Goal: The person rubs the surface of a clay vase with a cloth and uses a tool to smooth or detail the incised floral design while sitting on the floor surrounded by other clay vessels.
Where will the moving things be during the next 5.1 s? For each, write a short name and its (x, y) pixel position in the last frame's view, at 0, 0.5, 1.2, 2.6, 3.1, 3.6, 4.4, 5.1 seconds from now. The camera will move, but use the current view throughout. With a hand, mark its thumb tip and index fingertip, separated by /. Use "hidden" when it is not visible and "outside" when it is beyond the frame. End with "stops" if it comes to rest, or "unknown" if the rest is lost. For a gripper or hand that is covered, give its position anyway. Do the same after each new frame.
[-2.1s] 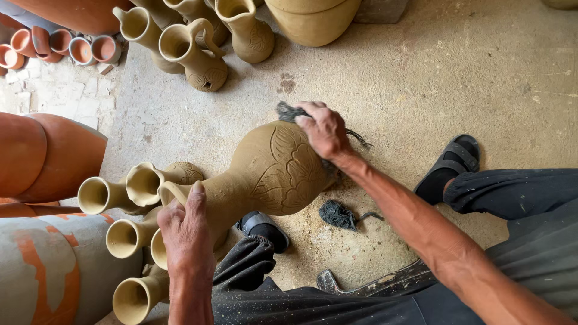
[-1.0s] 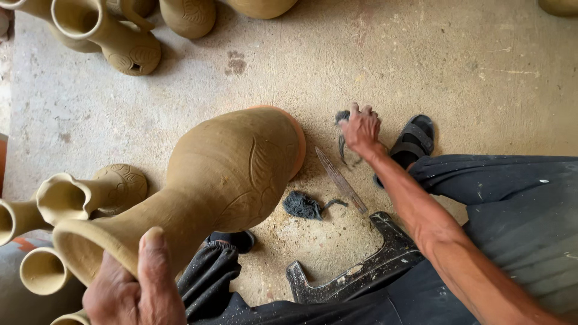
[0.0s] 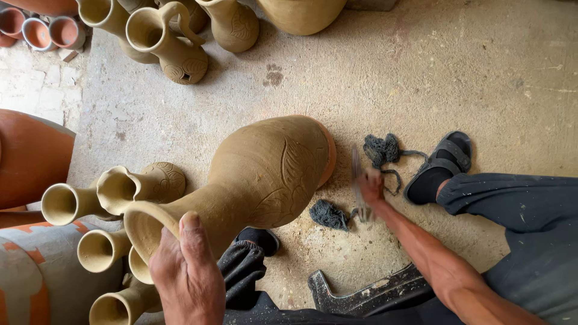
large clay vase with incised floral design: (248, 182) (241, 202) (235, 215) (237, 206) (229, 197) (231, 171) (239, 175) (227, 193)
dark stringy cloth: (382, 150) (382, 150) (382, 150) (382, 150) (382, 150) (382, 150) (295, 141) (220, 146)
long metal knife: (358, 176) (337, 183) (309, 237) (304, 268) (386, 182) (350, 200) (371, 218) (371, 218)
left hand: (184, 219)/(199, 212) (194, 214)/(208, 220) (195, 205)/(211, 237) (177, 206)/(200, 232) (154, 205)/(180, 226) (163, 214)/(179, 206) (152, 201)/(183, 197) (148, 213)/(186, 214)
right hand: (361, 174)/(362, 182) (314, 159)/(331, 170) (293, 191)/(310, 193) (293, 210)/(310, 211) (355, 157)/(361, 167) (343, 187)/(343, 182) (306, 147)/(298, 130) (231, 153)/(221, 126)

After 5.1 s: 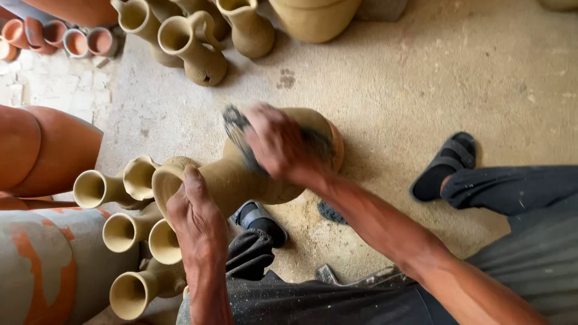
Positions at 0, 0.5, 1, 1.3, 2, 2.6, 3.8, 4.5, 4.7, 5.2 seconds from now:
large clay vase with incised floral design: (246, 172) (263, 161) (262, 160) (265, 171) (259, 164) (258, 169) (242, 173) (243, 165) stops
dark stringy cloth: (242, 134) (206, 191) (226, 185) (312, 122) (310, 158) (320, 141) (307, 138) (319, 132) (283, 141) (309, 103)
left hand: (185, 179)/(212, 189) (175, 179)/(210, 201) (170, 183)/(208, 213) (176, 180)/(211, 187) (186, 172)/(208, 201) (183, 171)/(200, 176) (164, 174)/(174, 178) (159, 177)/(163, 185) (160, 172)/(164, 179) (154, 171)/(160, 178)
right hand: (251, 140)/(243, 117) (222, 169)/(210, 151) (240, 172)/(238, 163) (316, 107)/(320, 112) (304, 158)/(307, 134) (323, 113)/(317, 121) (315, 133)/(312, 124) (308, 127)/(306, 112) (282, 167)/(279, 143) (307, 102)/(309, 105)

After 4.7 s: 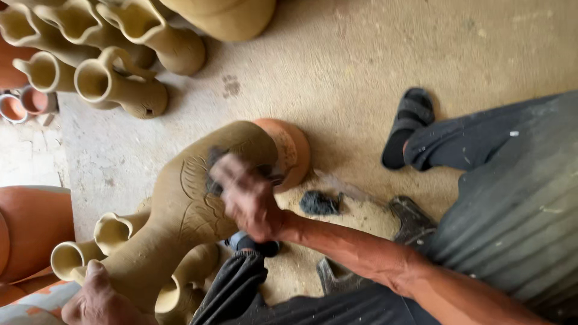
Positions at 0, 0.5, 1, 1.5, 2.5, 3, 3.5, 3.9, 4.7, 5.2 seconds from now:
dark stringy cloth: (216, 169) (251, 102) (280, 158) (276, 220) (238, 129) (206, 153) (211, 219) (188, 244) (185, 216) (221, 186)
left hand: (86, 255)/(104, 253) (76, 259)/(97, 255) (66, 251)/(90, 247) (71, 260)/(96, 257) (83, 252)/(122, 260) (85, 255)/(128, 247) (80, 259)/(138, 246) (76, 272)/(147, 268) (66, 287)/(144, 276) (75, 266)/(134, 278)
right hand: (222, 198)/(213, 172) (249, 102)/(254, 103) (292, 159)/(284, 152) (286, 217)/(282, 213) (247, 115)/(245, 117) (208, 165)/(211, 139) (185, 255)/(157, 241) (133, 253)/(107, 241) (162, 188)/(166, 183) (201, 170)/(212, 153)

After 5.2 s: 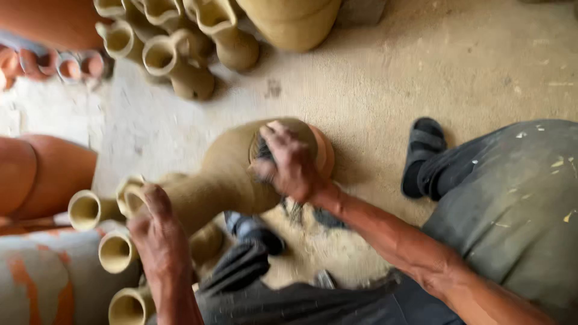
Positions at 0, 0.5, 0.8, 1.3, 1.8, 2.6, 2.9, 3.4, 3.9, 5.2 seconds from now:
large clay vase with incised floral design: (237, 173) (241, 166) (244, 166) (230, 166) (195, 173) (189, 165) (194, 162) (208, 161) (219, 161) (251, 168)
dark stringy cloth: (266, 158) (289, 153) (299, 155) (326, 204) hidden hidden hidden (307, 218) (322, 209) (272, 146)
left hand: (144, 186)/(174, 218) (169, 179)/(183, 189) (171, 182)/(186, 185) (158, 183)/(177, 190) (170, 171)/(179, 186) (164, 168)/(172, 173) (166, 166)/(175, 177) (163, 168)/(177, 179) (162, 173)/(176, 191) (207, 200)/(205, 199)
right hand: (256, 139)/(265, 129) (290, 130)/(288, 123) (301, 129)/(298, 134) (330, 173)/(335, 188) (237, 220)/(242, 216) (258, 219)/(263, 215) (259, 224)/(265, 220) (288, 240)/(293, 236) (311, 232)/(311, 225) (275, 140)/(265, 136)

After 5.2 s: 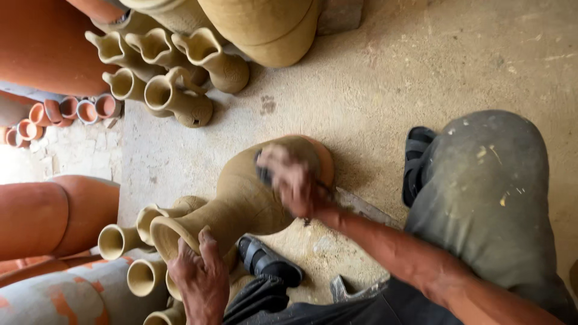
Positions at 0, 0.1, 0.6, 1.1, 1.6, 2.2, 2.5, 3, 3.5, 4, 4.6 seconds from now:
large clay vase with incised floral design: (246, 194) (242, 196) (244, 210) (250, 199) (243, 192) (244, 192) (240, 194) (240, 194) (236, 196) (230, 196) (229, 194)
dark stringy cloth: (265, 170) (277, 150) (282, 155) (304, 141) (310, 140) (297, 134) (257, 169) (279, 136) (297, 145) (296, 155) (301, 156)
left hand: (204, 230)/(204, 228) (203, 238)/(202, 233) (202, 242)/(194, 226) (197, 261)/(195, 243) (182, 239)/(190, 237) (182, 245)/(185, 240) (183, 247)/(183, 241) (182, 247)/(182, 240) (166, 240)/(166, 229) (158, 227)/(162, 220) (150, 223)/(158, 219)
right hand: (266, 164)/(258, 160) (270, 146)/(264, 147) (284, 140)/(280, 147) (307, 136)/(313, 144) (309, 133)/(316, 147) (298, 140)/(285, 139) (273, 168)/(255, 162) (284, 139)/(275, 136) (303, 145)/(300, 152) (306, 168)/(295, 157) (311, 161)/(301, 152)

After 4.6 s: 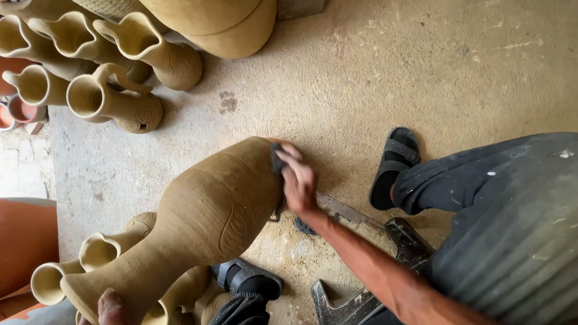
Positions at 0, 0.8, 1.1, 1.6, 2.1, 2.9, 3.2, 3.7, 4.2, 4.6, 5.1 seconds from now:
large clay vase with incised floral design: (199, 215) (204, 210) (202, 216) (206, 219) (215, 217) (205, 215) (212, 230) (208, 229) (203, 232) stops
dark stringy cloth: (277, 161) (218, 215) (198, 186) (210, 222) (289, 133) (208, 224) (169, 202) (113, 256) (153, 275) (172, 255) (209, 200)
left hand: (103, 269)/(113, 260) (117, 274)/(129, 272) (128, 271)/(143, 272) (145, 269)/(153, 277) (154, 260)/(160, 269) (125, 266)/(152, 270) (146, 272)/(161, 264) (152, 316)/(159, 277) outside/(157, 268) (161, 322)/(152, 262) (182, 291)/(160, 262)
right hand: (289, 166)/(277, 156) (222, 239)/(208, 219) (200, 191)/(202, 187) (213, 249)/(222, 243) (287, 125)/(294, 128) (237, 208)/(241, 209) (171, 200)/(166, 196) (129, 259)/(114, 242) (165, 315)/(145, 296) (187, 286)/(166, 273) (218, 192)/(203, 182)

